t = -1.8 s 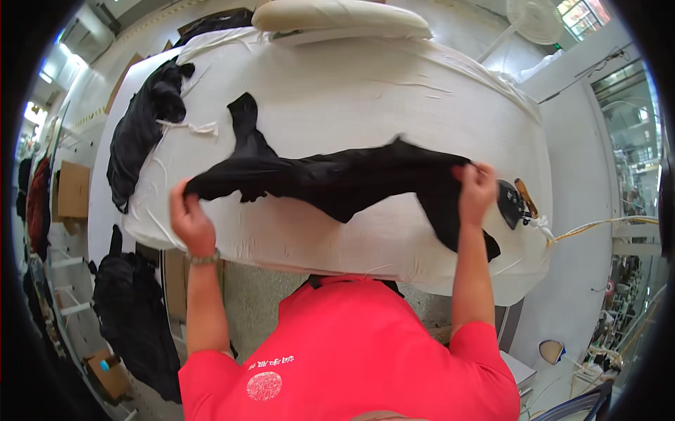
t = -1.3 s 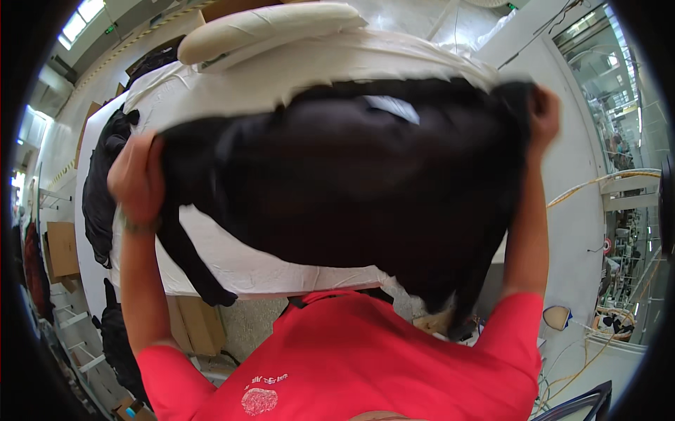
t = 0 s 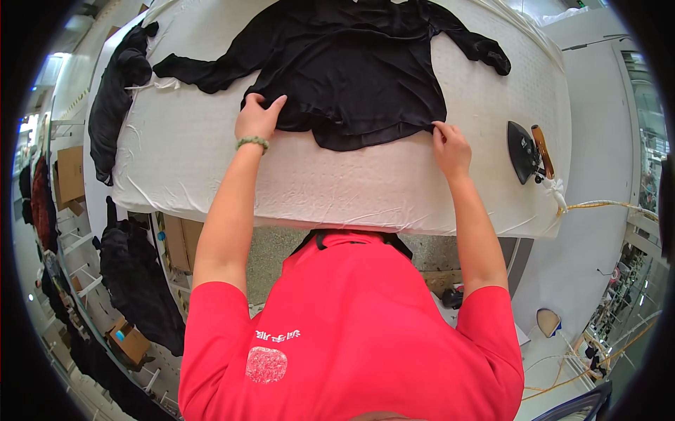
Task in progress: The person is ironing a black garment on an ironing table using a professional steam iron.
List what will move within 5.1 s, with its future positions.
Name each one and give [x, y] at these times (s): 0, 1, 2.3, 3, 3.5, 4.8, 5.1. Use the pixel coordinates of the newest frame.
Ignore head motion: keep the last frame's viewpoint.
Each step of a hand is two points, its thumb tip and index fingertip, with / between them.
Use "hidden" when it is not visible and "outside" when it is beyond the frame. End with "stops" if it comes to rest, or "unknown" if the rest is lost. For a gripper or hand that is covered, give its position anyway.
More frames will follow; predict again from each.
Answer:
black long-sleeved blouse: [348, 68] [347, 103] [352, 132] [360, 111] [366, 113] [348, 88] [349, 122]
left hand: [277, 100]/[261, 98] [257, 193]/[251, 179] [68, 179]/[70, 153] [63, 124]/[69, 107] [128, 106]/[131, 103] [51, 143]/[59, 120] [69, 124]/[82, 104]
right hand: [438, 131]/[438, 121] [473, 192]/[473, 183] [593, 218]/[593, 196] [599, 187]/[598, 181] [562, 175]/[557, 174] [603, 194]/[599, 176] [602, 203]/[596, 185]

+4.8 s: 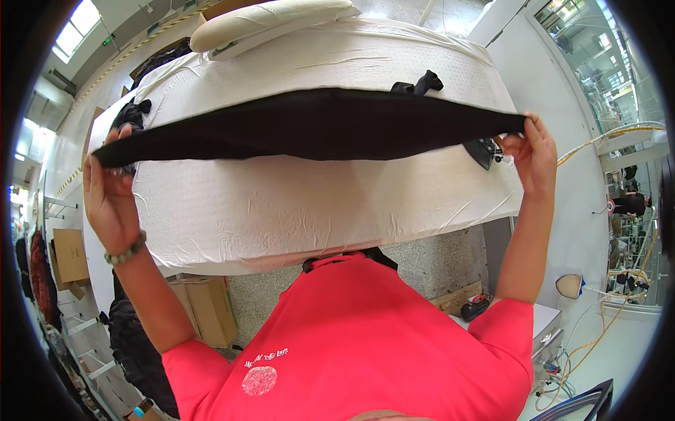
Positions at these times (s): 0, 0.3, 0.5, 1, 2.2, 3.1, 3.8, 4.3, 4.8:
black long-sleeved blouse: [322, 124] [331, 125] [336, 132] [237, 35] [339, 145] [337, 143] [338, 143] [335, 131] [330, 116]
left hand: [93, 157]/[102, 140] [107, 151]/[118, 139] [181, 120]/[187, 122] unknown
right hand: [531, 120]/[522, 111] [535, 128]/[525, 120] [475, 101]/[467, 102] outside [448, 175]/[446, 176] [443, 183]/[446, 179] [441, 189]/[446, 181] [371, 146]/[375, 125] [342, 83]/[344, 67]

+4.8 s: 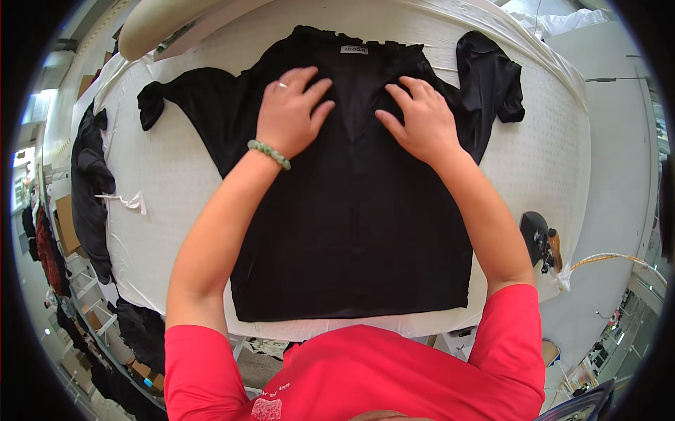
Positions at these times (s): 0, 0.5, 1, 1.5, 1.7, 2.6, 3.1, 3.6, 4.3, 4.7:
black long-sleeved blouse: [351, 174] [353, 171] [352, 173] [353, 174] [352, 170] [353, 228] [350, 232] [358, 235] [349, 231] [358, 237]
left hand: [330, 101]/[327, 73] [311, 67]/[305, 52] [314, 53]/[317, 39] [328, 68]/[327, 61] [337, 63]/[335, 57] [292, 290]/[288, 268] [350, 316]/[352, 296] [342, 316]/[352, 306] [336, 275]/[332, 270] [334, 306]/[334, 299]
right hand: [382, 110]/[391, 77] [388, 71]/[395, 51] [391, 56]/[389, 42] [386, 59]/[387, 54] [378, 54]/[377, 52] [434, 280]/[459, 262] [427, 291]/[455, 274] [422, 301]/[442, 286] [362, 285]/[361, 277] [371, 311]/[370, 300]

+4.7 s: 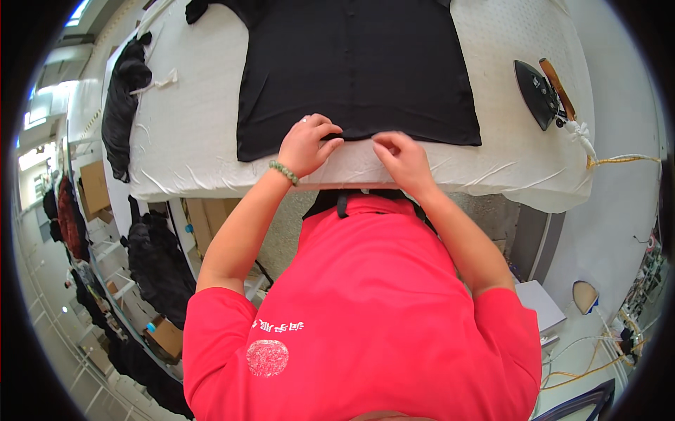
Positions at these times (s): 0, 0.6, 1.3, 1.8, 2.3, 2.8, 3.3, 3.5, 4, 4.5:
black long-sleeved blouse: [353, 53] [354, 56] [343, 60] [343, 59] [344, 62] [341, 47] [346, 32] [348, 31] [344, 29] [348, 37]
left hand: [336, 136]/[337, 129] outside [349, 7]/[345, 7] [351, 6]/[339, 3] [349, 11]/[340, 3] [303, 43]/[302, 17] [320, 3]/outside outside outside [317, 67]/[320, 41]
right hand: [377, 146]/[376, 137] [355, 153]/[359, 154] [357, 146]/[358, 152] [356, 145]/[349, 153] [358, 147]/[350, 161] [353, 76]/[367, 53] [372, 12]/outside [368, 13]/outside [368, 14]/outside [382, 53]/[390, 29]

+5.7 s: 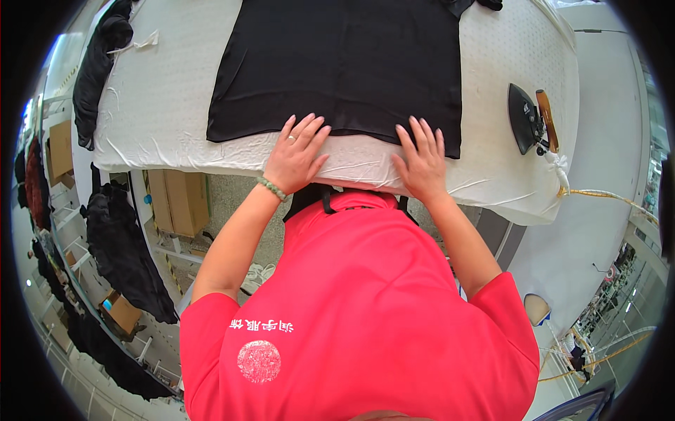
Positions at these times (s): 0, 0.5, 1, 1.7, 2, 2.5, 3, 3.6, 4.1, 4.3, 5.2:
black long-sleeved blouse: [340, 53] [348, 55] [352, 50] [350, 61] [355, 63] [357, 62] [338, 63] [330, 59] [335, 53] [324, 58] [343, 58]
left hand: [322, 153]/[325, 125] [336, 153]/[340, 131] [331, 147]/[339, 132] [368, 149]/[374, 133] [381, 154]/[391, 137] [375, 159]/[389, 145] [214, 130]/[202, 131] [215, 125]/[208, 116] [220, 130]/[218, 112] [291, 143]/[298, 115] [321, 165]/[332, 135]
right hand: [400, 153]/[404, 127] [431, 160]/[439, 148] [453, 150]/[455, 158] [400, 155]/[404, 141] [449, 142]/[458, 140] [452, 148]/[461, 150] [333, 153]/[331, 131] [333, 152]/[331, 131] [320, 144]/[323, 122] [364, 117]/[379, 97] [454, 142]/[467, 140]

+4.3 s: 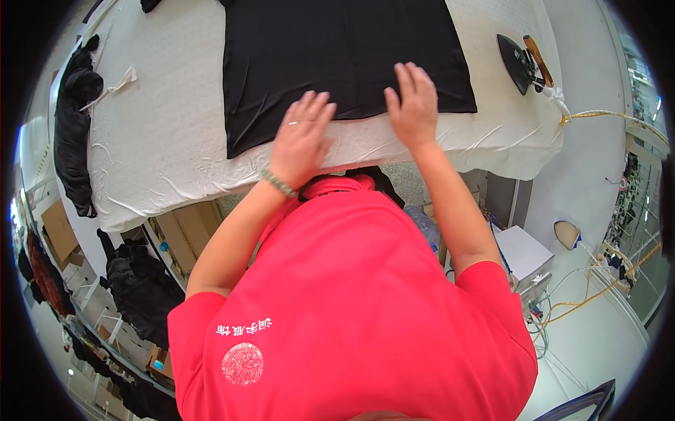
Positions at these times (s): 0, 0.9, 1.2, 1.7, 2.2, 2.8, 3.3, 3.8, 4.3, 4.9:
black long-sleeved blouse: [340, 44] [354, 42] [357, 46] [357, 46] [365, 30] [345, 26] [346, 24] [346, 36] [349, 39] [353, 24]
left hand: [322, 137]/[324, 106] [356, 150]/[359, 119] [359, 154]/[361, 124] [369, 141]/[363, 111] [355, 95]/[349, 63] [304, 40]/[309, 13] [344, 63]/[350, 56] [346, 74]/[351, 68] [348, 71]/[348, 66] [354, 75]/[357, 41]
right hand: [385, 94]/[395, 72] [464, 98]/[473, 94] [506, 71]/[523, 60] [487, 73]/[506, 55] [411, 80]/[425, 49] [383, 57]/[393, 30] [359, 105]/[366, 98] [352, 111]/[358, 111] [352, 110]/[357, 111] [374, 75]/[384, 49]

